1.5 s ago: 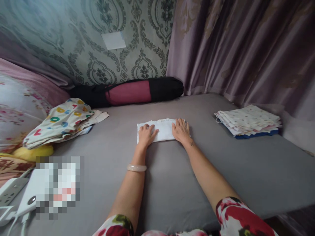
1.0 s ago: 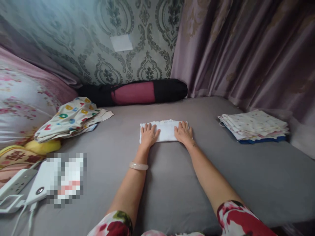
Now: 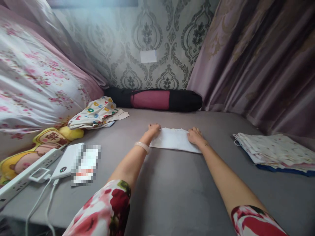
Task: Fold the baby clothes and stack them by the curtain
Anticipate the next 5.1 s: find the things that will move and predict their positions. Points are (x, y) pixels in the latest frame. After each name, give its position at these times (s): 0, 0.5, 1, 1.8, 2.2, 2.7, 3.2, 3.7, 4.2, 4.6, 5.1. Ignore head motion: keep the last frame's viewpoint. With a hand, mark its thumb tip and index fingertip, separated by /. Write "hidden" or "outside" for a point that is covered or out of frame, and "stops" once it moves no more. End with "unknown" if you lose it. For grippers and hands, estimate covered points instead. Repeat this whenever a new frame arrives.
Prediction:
white folded baby garment: (174, 140) (174, 139) (176, 137) (176, 129) (176, 136) (173, 142) stops
left hand: (158, 131)/(160, 130) (156, 130)/(161, 128) (157, 126)/(161, 126) (156, 125)/(160, 124) (154, 135)/(158, 134) (153, 145)/(158, 145) (153, 148)/(157, 149) (172, 138)/(171, 132) (172, 140)/(172, 133) (171, 139)/(167, 133) (162, 136)/(158, 131)
right hand: (188, 133)/(188, 133) (190, 133)/(188, 132) (193, 130)/(191, 128) (195, 131)/(192, 130) (196, 139)/(192, 138) (194, 150)/(188, 147) (195, 156)/(187, 154) (177, 138)/(176, 132) (175, 141)/(174, 133) (177, 139)/(180, 134) (185, 140)/(188, 135)

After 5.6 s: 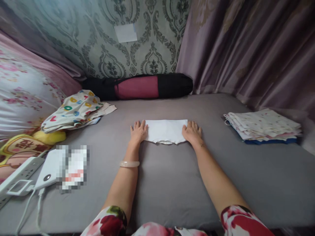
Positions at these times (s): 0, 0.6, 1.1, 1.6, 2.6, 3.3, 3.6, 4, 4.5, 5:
left hand: (146, 125)/(143, 121) (164, 129)/(165, 123) (162, 126)/(158, 120) (161, 127)/(157, 121) (151, 126)/(147, 121) (145, 125)/(143, 122) (145, 125)/(143, 123) (143, 123)/(143, 122) (140, 121)/(142, 121) (139, 121)/(141, 121)
right hand: (185, 125)/(189, 121) (167, 130)/(165, 122) (170, 127)/(170, 119) (171, 127)/(171, 120) (181, 126)/(183, 120) (177, 127)/(179, 121) (177, 127)/(179, 121) (163, 124)/(167, 118) (162, 126)/(165, 120) (154, 127)/(157, 121)

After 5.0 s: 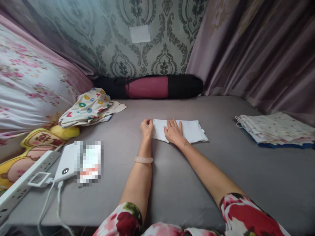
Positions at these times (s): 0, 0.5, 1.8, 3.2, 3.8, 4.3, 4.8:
left hand: (151, 121)/(152, 120) (150, 120)/(152, 120) (155, 122)/(157, 120) (163, 126)/(165, 123) (163, 126)/(165, 124) stops
right hand: (165, 127)/(167, 121) (159, 127)/(162, 121) (160, 127)/(161, 121) (173, 124)/(176, 120) (177, 124)/(181, 120) (180, 126)/(184, 122) (187, 125)/(191, 121)

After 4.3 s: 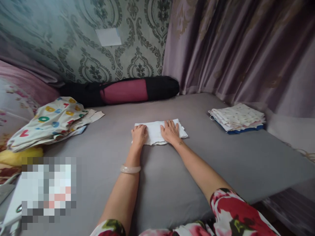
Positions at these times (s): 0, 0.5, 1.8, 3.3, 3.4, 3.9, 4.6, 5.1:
white folded baby garment: (158, 132) (158, 132) (158, 132) (168, 130) (176, 128) (214, 118) (252, 106) (247, 110)
left hand: (145, 130)/(147, 128) (145, 130)/(147, 129) (132, 131)/(133, 132) (150, 122)/(147, 124) (159, 119)/(154, 121) (195, 110)/(191, 113) (231, 104)/(230, 108) (228, 111)/(228, 114)
right hand: (162, 126)/(165, 121) (168, 124)/(171, 120) (180, 124)/(182, 128) (182, 123)/(182, 125) (191, 120)/(190, 122) (228, 108)/(228, 109) (271, 99)/(271, 95) (265, 103)/(266, 100)

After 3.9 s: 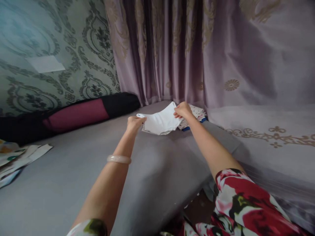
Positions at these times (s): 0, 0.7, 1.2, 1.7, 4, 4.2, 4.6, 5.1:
white folded baby garment: (160, 122) (187, 106) (186, 109) (184, 111) hidden hidden hidden hidden
left hand: (146, 118)/(144, 122) (175, 107)/(175, 110) (176, 112)/(176, 115) (178, 117)/(176, 119) (116, 146)/(115, 146) (113, 145)/(113, 146) (88, 148)/(89, 150) outside
right hand: (174, 110)/(175, 111) (199, 98)/(199, 95) (198, 101)/(199, 99) (195, 107)/(196, 104) (145, 136)/(146, 131) (131, 145)/(132, 139) (119, 153)/(123, 145) (120, 153)/(123, 146)

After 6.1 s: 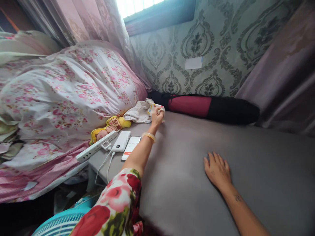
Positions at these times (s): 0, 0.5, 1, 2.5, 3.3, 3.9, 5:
colorful patterned baby shirt: (157, 110) (189, 131) (194, 137) (217, 162) (241, 166) (235, 157) (239, 105)
left hand: (163, 110)/(162, 110) (207, 129)/(203, 131) (214, 134)/(210, 136) (214, 140)/(214, 145) (218, 151)/(215, 151) (211, 138)/(208, 136) (220, 65)/(213, 70)
right hand: (206, 159)/(209, 154) (209, 156)/(215, 149) (214, 154)/(209, 152) (228, 152)/(222, 151) (276, 152)/(277, 158) (297, 159)/(280, 155) outside

